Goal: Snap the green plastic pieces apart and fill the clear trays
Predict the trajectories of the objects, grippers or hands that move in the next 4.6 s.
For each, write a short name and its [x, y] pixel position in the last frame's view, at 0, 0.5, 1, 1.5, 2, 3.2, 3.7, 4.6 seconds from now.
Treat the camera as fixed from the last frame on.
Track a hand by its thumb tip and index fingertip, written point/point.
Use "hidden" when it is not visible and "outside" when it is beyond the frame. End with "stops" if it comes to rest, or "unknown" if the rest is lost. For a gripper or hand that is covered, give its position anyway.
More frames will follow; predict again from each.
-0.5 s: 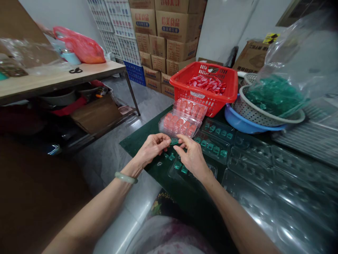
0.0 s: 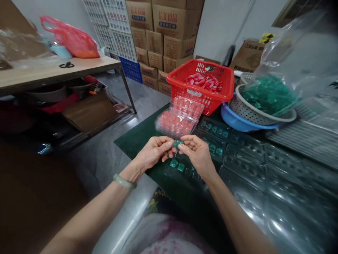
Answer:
small square green plastic piece: [178, 144] [186, 153] [211, 158] [202, 164] [196, 168] [191, 170] [188, 171] [192, 167]
small square green plastic piece: hidden [181, 154] [172, 148] [165, 143] [165, 143] [165, 143] [163, 143] [202, 191]
left hand: [175, 142]/[177, 147] [182, 150]/[182, 151] [161, 141]/[165, 138] [201, 168]/[202, 167] [193, 168]/[192, 172] [156, 152]/[156, 147] [163, 146]/[168, 139] [201, 194]/[202, 196]
right hand: [180, 146]/[181, 139] [190, 153]/[188, 152] [215, 155]/[210, 154] [207, 165]/[207, 158] [198, 173]/[198, 166] [190, 172]/[190, 168] [190, 174]/[189, 171] [203, 197]/[203, 190]

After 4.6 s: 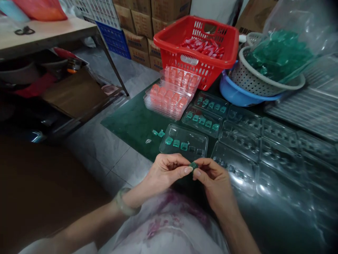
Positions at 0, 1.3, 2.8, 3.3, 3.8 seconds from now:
small square green plastic piece: [193, 166] [196, 155] hidden hidden [190, 148]
large clear bag of green pieces: [288, 42] [288, 42] [330, 5] [303, 28] [295, 30]
left hand: [192, 169]/[194, 170] [192, 151]/[193, 156] outside [309, 55]/[316, 47] unknown
right hand: [195, 170]/[195, 164] [201, 159]/[197, 152] unknown

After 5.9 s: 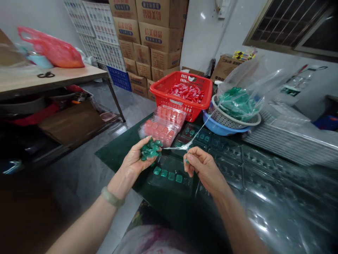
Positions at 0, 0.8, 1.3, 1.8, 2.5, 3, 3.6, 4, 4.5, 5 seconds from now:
handful of green plastic pieces: [151, 149] [137, 147] stops
tangled string of green plastic pieces: hidden hidden [272, 45] outside hidden outside [276, 102] [261, 121] [228, 144] [208, 141]
left hand: [152, 140]/[152, 140] [149, 144]/[148, 140] [144, 143]/[143, 139] [190, 85]/[185, 73] [328, 51]/[329, 52] [274, 95]/[283, 94] [224, 123]/[233, 110] [225, 120]/[236, 125] [214, 122]/[227, 129] [204, 127]/[208, 132]
right hand: [189, 156]/[188, 159] [187, 126]/[188, 130] outside unknown

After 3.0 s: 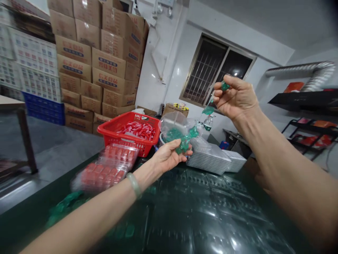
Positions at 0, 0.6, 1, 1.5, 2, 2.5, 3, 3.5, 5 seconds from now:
large clear bag of green pieces: [175, 128] [175, 128] [175, 128] [175, 128] [175, 128] [173, 130] [175, 130] [176, 134] [179, 134]
tangled string of green plastic pieces: [191, 134] [180, 146] [176, 157] [165, 175] [150, 180] [125, 168] [118, 173] [116, 170] [37, 220]
left hand: [182, 141]/[185, 140] [162, 159]/[168, 149] [164, 156]/[171, 159] [158, 158]/[169, 163] [153, 164]/[156, 168] [130, 157]/[133, 155] [127, 161]/[125, 159] [121, 157]/[125, 157] [36, 209]/[43, 198]
right hand: [223, 77]/[225, 82] [210, 112]/[212, 107] [202, 112]/[201, 108] [169, 162]/[167, 158] [156, 177]/[150, 168] [176, 121]/[173, 120] [174, 140]/[174, 138] [179, 132]/[178, 128] [103, 205]/[103, 208]

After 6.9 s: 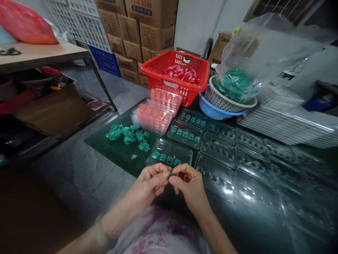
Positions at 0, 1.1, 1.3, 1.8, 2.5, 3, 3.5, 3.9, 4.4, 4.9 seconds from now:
small square green plastic piece: [171, 174] [190, 169] [189, 168] [186, 165] stops
small square green plastic piece: hidden hidden hidden hidden hidden [150, 133] [168, 148] [175, 150] [181, 164] [206, 185]
left hand: [170, 171]/[169, 179] [188, 171]/[186, 163] [190, 168]/[187, 163] [142, 139]/[141, 134] [140, 135]/[145, 133] [150, 130]/[153, 137] [168, 144]/[170, 148] [174, 152]/[175, 153] [187, 164]/[185, 163] [210, 185]/[207, 189]
right hand: [170, 179]/[173, 176] [193, 175]/[192, 165] [192, 174]/[190, 166] [188, 166]/[186, 162] [188, 163]/[187, 152] [167, 146]/[166, 141] [170, 151]/[166, 147] [179, 153]/[174, 152] [189, 174]/[183, 169] [211, 189]/[208, 184]

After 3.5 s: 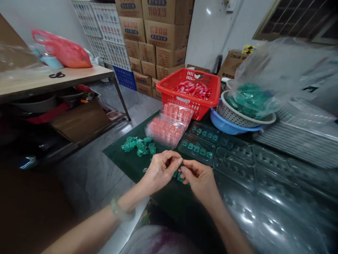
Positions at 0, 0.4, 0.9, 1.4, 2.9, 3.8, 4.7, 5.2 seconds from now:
small square green plastic piece: [181, 164] [188, 166] [195, 183] [223, 211] [212, 188] [208, 185] hidden hidden
small cluster of green plastic pieces: hidden hidden hidden hidden hidden hidden [184, 164] [192, 171]
left hand: [182, 160]/[183, 164] [188, 168]/[189, 170] [202, 184]/[199, 182] [229, 212]/[224, 216] [209, 219]/[212, 224] [154, 160]/[158, 153] [181, 161]/[177, 165] [196, 161]/[195, 160]
right hand: [183, 168]/[178, 162] [193, 169]/[187, 168] [203, 195]/[197, 189] [229, 217]/[225, 210] [215, 189]/[214, 188] [212, 189]/[210, 185] [194, 175]/[194, 160] [191, 174]/[188, 168]

